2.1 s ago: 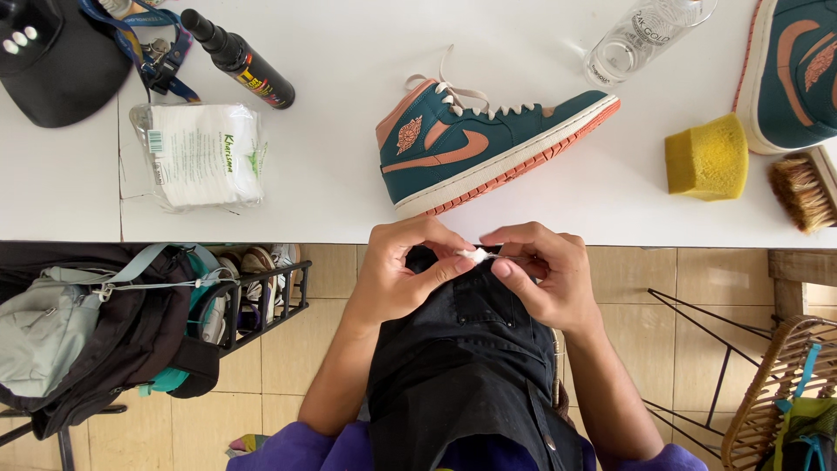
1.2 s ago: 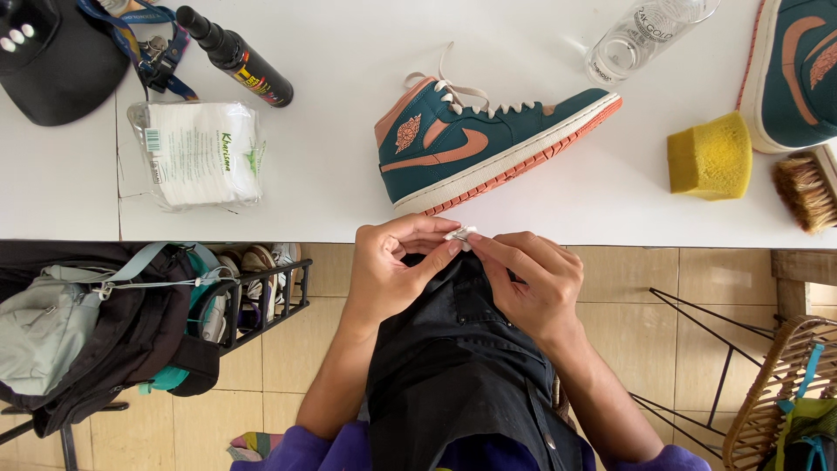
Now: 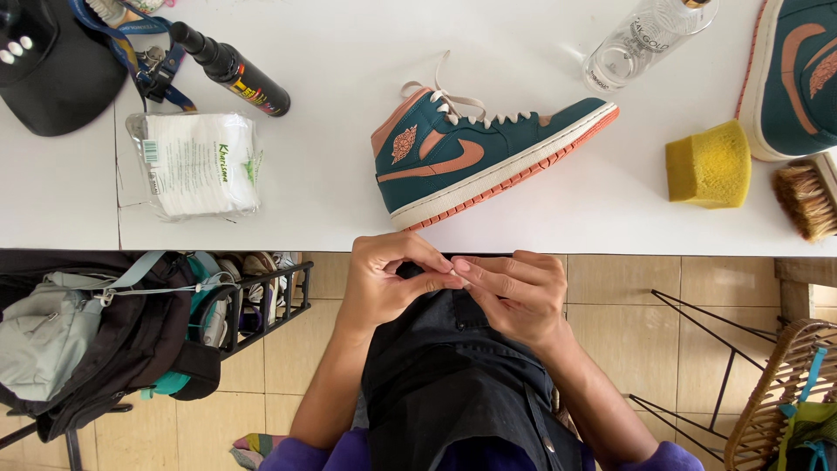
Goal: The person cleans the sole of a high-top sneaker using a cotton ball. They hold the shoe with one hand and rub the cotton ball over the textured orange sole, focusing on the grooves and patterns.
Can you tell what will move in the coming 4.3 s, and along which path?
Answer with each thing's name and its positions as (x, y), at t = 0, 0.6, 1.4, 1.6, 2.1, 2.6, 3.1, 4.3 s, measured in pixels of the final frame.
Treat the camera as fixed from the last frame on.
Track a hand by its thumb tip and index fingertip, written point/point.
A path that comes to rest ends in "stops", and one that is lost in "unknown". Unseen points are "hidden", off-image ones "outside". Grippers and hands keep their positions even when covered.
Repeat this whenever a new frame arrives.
teal and orange high-top sneaker: (473, 158) (472, 157) (475, 168) (478, 162) (425, 143) (417, 130) (435, 169) (448, 217)
white cotton ball: (455, 271) (501, 213) (567, 137) (556, 137) (437, 232) (467, 203) (573, 133) (463, 222)
left hand: (464, 284)/(448, 269) (423, 229)/(417, 189) (446, 271)/(453, 256) (468, 283)/(482, 274) (444, 257)/(435, 224) (403, 207)/(392, 210) (384, 227)/(379, 204) (436, 270)/(389, 201)
right hand: (465, 273)/(454, 272) (501, 207)/(500, 194) (574, 139)/(571, 121) (559, 143)/(557, 128) (440, 235)/(431, 224) (473, 210)/(466, 191) (577, 136)/(579, 121) (470, 225)/(459, 220)

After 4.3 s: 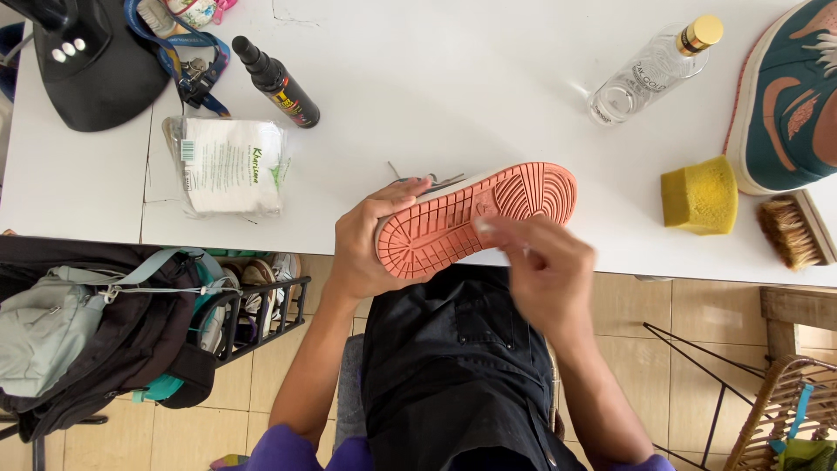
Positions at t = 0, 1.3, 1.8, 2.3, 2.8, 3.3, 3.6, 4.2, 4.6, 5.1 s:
teal and orange high-top sneaker: (471, 220) (480, 234) (483, 236) (488, 245) (481, 250) (479, 241) (481, 240) (482, 235) (477, 233) (490, 235)
white cotton ball: (483, 226) (469, 245) (472, 255) (479, 258) (482, 264) (482, 260) (476, 257) (471, 256) (526, 226) (478, 261)
left hand: (456, 268)/(418, 202) (466, 271)/(444, 228) (477, 278)/(448, 231) (479, 283)/(459, 244) (463, 277)/(465, 251) (457, 269)/(447, 239) (465, 277)/(449, 243) (468, 276)/(446, 235) (455, 279)/(428, 224) (475, 276)/(446, 232)
right hand: (488, 230)/(480, 224) (513, 267)/(478, 254) (504, 273)/(481, 264) (520, 275)/(490, 254) (520, 288)/(495, 274) (504, 272)/(488, 264) (500, 265)/(484, 265) (504, 260)/(482, 262) (542, 237)/(535, 215) (511, 269)/(486, 266)

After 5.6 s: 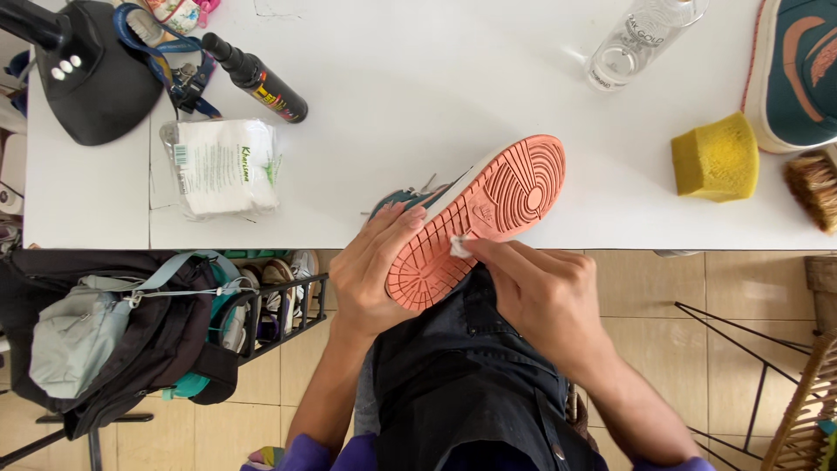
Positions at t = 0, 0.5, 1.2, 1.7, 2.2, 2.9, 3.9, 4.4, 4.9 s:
teal and orange high-top sneaker: (471, 218) (467, 216) (459, 218) (456, 210) (453, 214) (454, 211) (460, 191) (466, 170) (464, 170)
white cotton ball: (459, 246) (454, 236) (457, 246) (456, 239) (468, 257) (464, 248) (473, 235) (462, 250) (458, 259)
left hand: (459, 268)/(425, 221) (452, 256)/(422, 216) (451, 260)/(423, 227) (439, 253)/(417, 224) (428, 266)/(436, 243) (435, 256)/(431, 237) (451, 254)/(435, 225) (461, 254)/(442, 246) (465, 267)/(448, 261)
right hand: (495, 249)/(475, 251) (486, 239)/(468, 248) (484, 245)/(466, 255) (515, 257)/(465, 240) (486, 256)/(487, 260) (492, 255)/(480, 255) (482, 235)/(474, 250) (475, 246)/(470, 238) (476, 256)/(472, 252)

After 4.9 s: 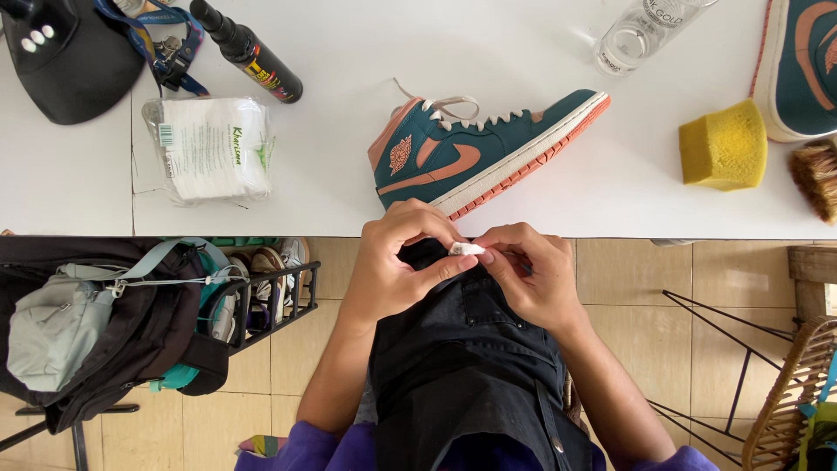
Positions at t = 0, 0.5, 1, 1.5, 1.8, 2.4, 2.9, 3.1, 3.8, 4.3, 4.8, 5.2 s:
teal and orange high-top sneaker: (473, 156) (473, 156) (473, 156) (473, 156) (473, 156) (473, 156) (473, 156) (471, 156) (490, 138) (475, 176) (471, 188) (470, 190)
white cotton ball: (466, 250) (468, 241) (463, 234) (460, 263) (466, 255) (477, 240) (485, 229) (516, 202) (477, 230) (471, 213) (452, 209) (463, 205)
left hand: (474, 258)/(456, 252) (467, 248)/(461, 238) (462, 239)/(459, 222) (457, 268)/(456, 255) (459, 275)/(459, 267) (458, 273)/(453, 269) (443, 262)/(440, 221) (433, 231)/(443, 229) (450, 221)/(455, 191) (450, 263)/(397, 162) (457, 249)/(423, 193) (462, 243)/(432, 200)
right hand: (483, 247)/(479, 242) (475, 241)/(473, 235) (484, 240)/(476, 241) (478, 265)/(467, 268) (473, 272)/(465, 275) (469, 271)/(453, 271) (483, 232)/(484, 225) (514, 198)/(515, 189) (474, 230)/(471, 229) (477, 210)/(470, 198) (487, 220)/(460, 218) (517, 234)/(477, 223)

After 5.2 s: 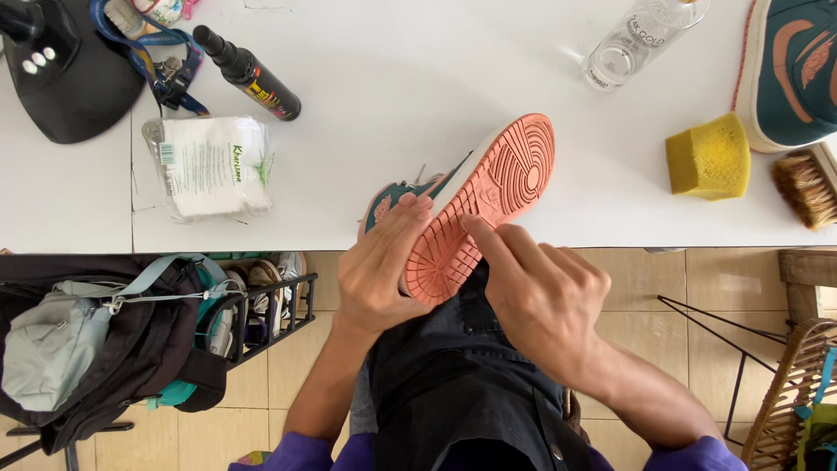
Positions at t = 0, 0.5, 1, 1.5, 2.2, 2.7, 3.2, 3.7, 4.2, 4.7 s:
teal and orange high-top sneaker: (468, 207) (467, 217) (464, 218) (459, 214) (447, 214) (447, 215) (451, 214) (448, 213) (448, 219) (457, 215)
white cotton ball: (462, 220) (475, 241) (458, 248) (454, 223) (448, 232) (451, 227) (446, 222) (446, 230) (473, 218) (457, 228)
left hand: (461, 256)/(431, 215) (438, 264)/(438, 228) (444, 252)/(435, 221) (442, 259)/(416, 216) (439, 259)/(412, 217) (450, 270)/(417, 219) (446, 272)/(410, 217) (443, 264)/(410, 212) (440, 278)/(410, 219) (460, 272)/(426, 223)
right hand: (514, 247)/(476, 237) (539, 258)/(482, 246) (497, 251)/(468, 258) (480, 228)/(465, 233) (487, 227)/(466, 238) (483, 239)/(459, 236) (482, 220)/(459, 229) (476, 239)/(456, 241) (499, 218)/(476, 214) (496, 240)/(463, 231)

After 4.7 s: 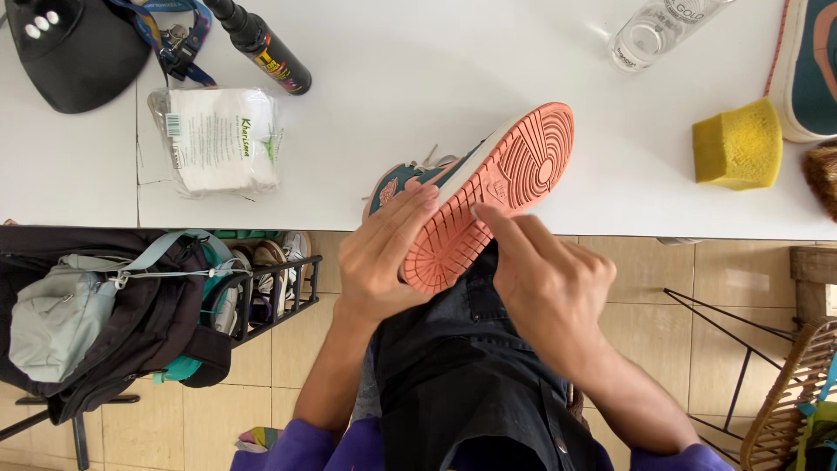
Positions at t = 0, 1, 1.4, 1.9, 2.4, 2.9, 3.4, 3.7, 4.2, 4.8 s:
white cotton ball: (475, 209) (501, 221) (491, 221) (482, 216) (475, 221) (470, 214) (463, 212) (463, 200) (500, 186) (480, 205)
left hand: (475, 256)/(442, 203) (460, 249)/(462, 224) (450, 248)/(447, 218) (458, 245)/(448, 215) (458, 242)/(440, 207) (461, 241)/(431, 201) (455, 241)/(423, 193) (451, 235)/(426, 193) (449, 235)/(420, 186) (464, 231)/(437, 193)
right hand: (515, 223)/(480, 213) (525, 223)/(500, 220) (512, 218)/(495, 212) (507, 224)/(495, 226) (497, 228)/(489, 233) (492, 215)/(488, 221) (484, 216)/(478, 224) (488, 205)/(476, 209) (521, 193)/(509, 196) (506, 207)/(492, 216)

